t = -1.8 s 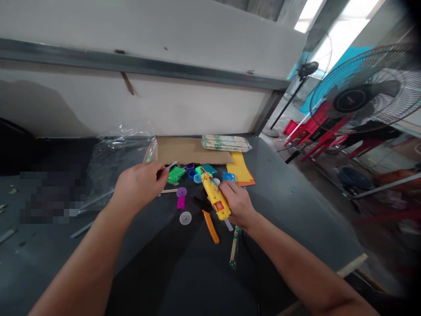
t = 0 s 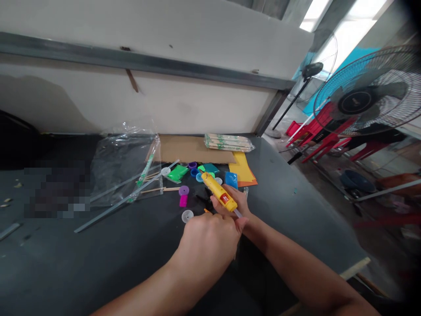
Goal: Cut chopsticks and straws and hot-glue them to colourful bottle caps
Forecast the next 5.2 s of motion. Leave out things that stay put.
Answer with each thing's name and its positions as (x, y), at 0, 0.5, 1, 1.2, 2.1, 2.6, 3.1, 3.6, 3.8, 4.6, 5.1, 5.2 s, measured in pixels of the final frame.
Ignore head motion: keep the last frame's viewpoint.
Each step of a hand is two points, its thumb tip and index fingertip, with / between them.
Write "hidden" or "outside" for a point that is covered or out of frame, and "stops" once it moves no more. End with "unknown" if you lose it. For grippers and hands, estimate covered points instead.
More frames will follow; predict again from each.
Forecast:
yellow hot glue gun: (219, 192) (218, 194) (220, 196) (225, 192) (227, 182) (226, 182) (226, 182) (225, 184) (224, 185) (224, 188) (222, 191) (222, 191)
left hand: (241, 222)/(227, 231) (239, 221)/(224, 230) (244, 225)/(225, 231) (246, 229)/(226, 236) (216, 211)/(202, 218) (169, 183)/(170, 189) (172, 195)/(173, 197) (178, 196)/(191, 188) (178, 196)/(185, 185) (178, 191)/(182, 187) stops
right hand: (209, 200)/(219, 201) (210, 201)/(217, 201) (208, 205)/(215, 205) (212, 199)/(214, 208) (218, 187)/(217, 196) (221, 183)/(220, 195) (221, 183)/(224, 196) (215, 189)/(218, 199) (218, 188)/(218, 199) (223, 190)/(219, 203) (211, 200)/(217, 214) (211, 201)/(217, 214)

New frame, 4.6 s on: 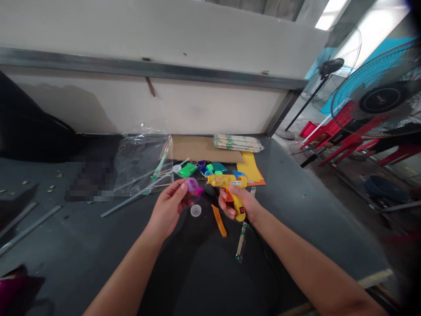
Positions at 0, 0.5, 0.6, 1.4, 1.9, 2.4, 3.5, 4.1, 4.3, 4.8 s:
light purple bottle cap: (192, 184) (192, 185) (192, 185) (190, 185) (187, 185) (189, 186) (188, 191) stops
long translucent glue stick: (145, 191) (145, 191) (145, 191) (145, 191) (145, 191) (145, 191) (145, 191) (145, 202) (146, 204) (152, 210)
left hand: (188, 184)/(192, 182) (189, 185)/(192, 183) (189, 185)/(192, 183) (187, 185)/(189, 183) (185, 184)/(186, 181) (186, 184)/(190, 185) (194, 199)/(193, 186) (175, 181)/(177, 177) (175, 181)/(177, 179) (185, 190)/(187, 183)
right hand: (230, 186)/(226, 198) (218, 195)/(223, 209) (218, 195)/(223, 208) (218, 196)/(223, 210) (217, 197)/(222, 211) (218, 197)/(223, 210) (220, 193)/(223, 205) (220, 190)/(219, 196) (224, 185)/(220, 191) (231, 183)/(229, 194)

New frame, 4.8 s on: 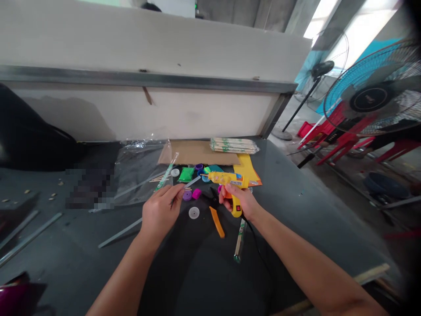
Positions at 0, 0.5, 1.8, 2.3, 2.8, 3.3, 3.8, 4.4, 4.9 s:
long translucent glue stick: (150, 212) (147, 213) (146, 212) (147, 206) stops

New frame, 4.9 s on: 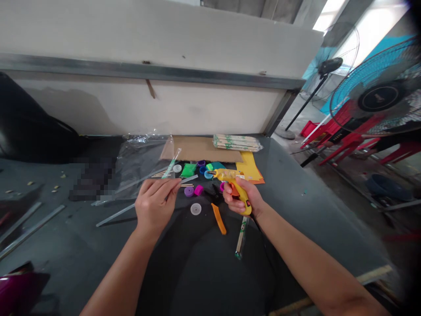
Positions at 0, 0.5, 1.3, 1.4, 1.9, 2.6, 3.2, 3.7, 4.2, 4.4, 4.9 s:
yellow hot glue gun: (234, 181) (242, 167) (274, 160) (276, 163) (284, 163) (286, 169) (286, 171) stops
long translucent glue stick: (147, 200) (134, 205) (132, 208) (133, 208) (135, 208) (136, 207) (135, 207) stops
left hand: (178, 186)/(181, 182) (165, 186)/(175, 173) (172, 184)/(179, 173) (173, 185)/(180, 173) (174, 185)/(180, 174) (175, 187)/(180, 176) (171, 185)/(176, 181) (183, 192)/(186, 189) (189, 194)/(189, 186) (187, 195)/(184, 189) (186, 195)/(188, 187)
right hand: (236, 178)/(231, 193) (244, 166)/(234, 175) (274, 173)/(270, 164) (278, 176)/(271, 168) (280, 173)/(280, 168) (286, 172)/(285, 175) (267, 171)/(267, 166) (217, 183)/(213, 185) (228, 177)/(224, 174) (219, 189)/(213, 187) (219, 189)/(213, 187)

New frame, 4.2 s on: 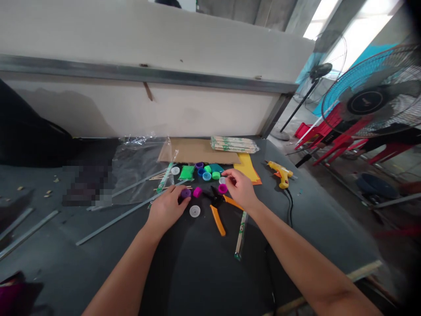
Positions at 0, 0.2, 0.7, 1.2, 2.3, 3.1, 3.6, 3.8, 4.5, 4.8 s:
short cut wooden chopstick pieces: (185, 186) (185, 186) (185, 186) (185, 186) (179, 193) (210, 194) (213, 206) stops
left hand: (188, 197)/(188, 189) (186, 197)/(183, 192) (185, 198)/(187, 189) (166, 190)/(173, 186) (172, 194)/(171, 196) (212, 199)/(209, 205) (210, 210)/(210, 213) (211, 215)/(213, 215) (214, 218)/(212, 216) (216, 218)/(214, 220)
right hand: (227, 179)/(222, 176) (218, 191)/(212, 189) (218, 191)/(212, 189) (219, 189)/(213, 188) (222, 186)/(216, 187) (206, 192)/(201, 192) (208, 203)/(205, 204) (211, 203)/(208, 204) (210, 207)/(208, 209) (209, 211)/(206, 210)

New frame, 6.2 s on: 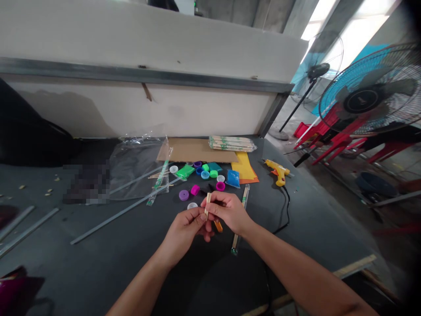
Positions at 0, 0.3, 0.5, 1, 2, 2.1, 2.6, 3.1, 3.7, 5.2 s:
left hand: (211, 212)/(213, 221) (211, 214)/(213, 224) (211, 213)/(212, 225) (212, 213)/(211, 227) (210, 213)/(209, 224) (210, 212)/(209, 223) (211, 211)/(208, 223) (210, 210)/(208, 222) (210, 211)/(208, 222) (141, 202)/(139, 196)
right hand: (204, 207)/(203, 207) (203, 207)/(205, 207) (203, 208)/(207, 207) (202, 210)/(211, 209) (204, 206)/(200, 208) (204, 205)/(199, 207) (205, 205)/(198, 207) (204, 204)/(199, 207) (205, 206)/(203, 210) (209, 197)/(207, 201)

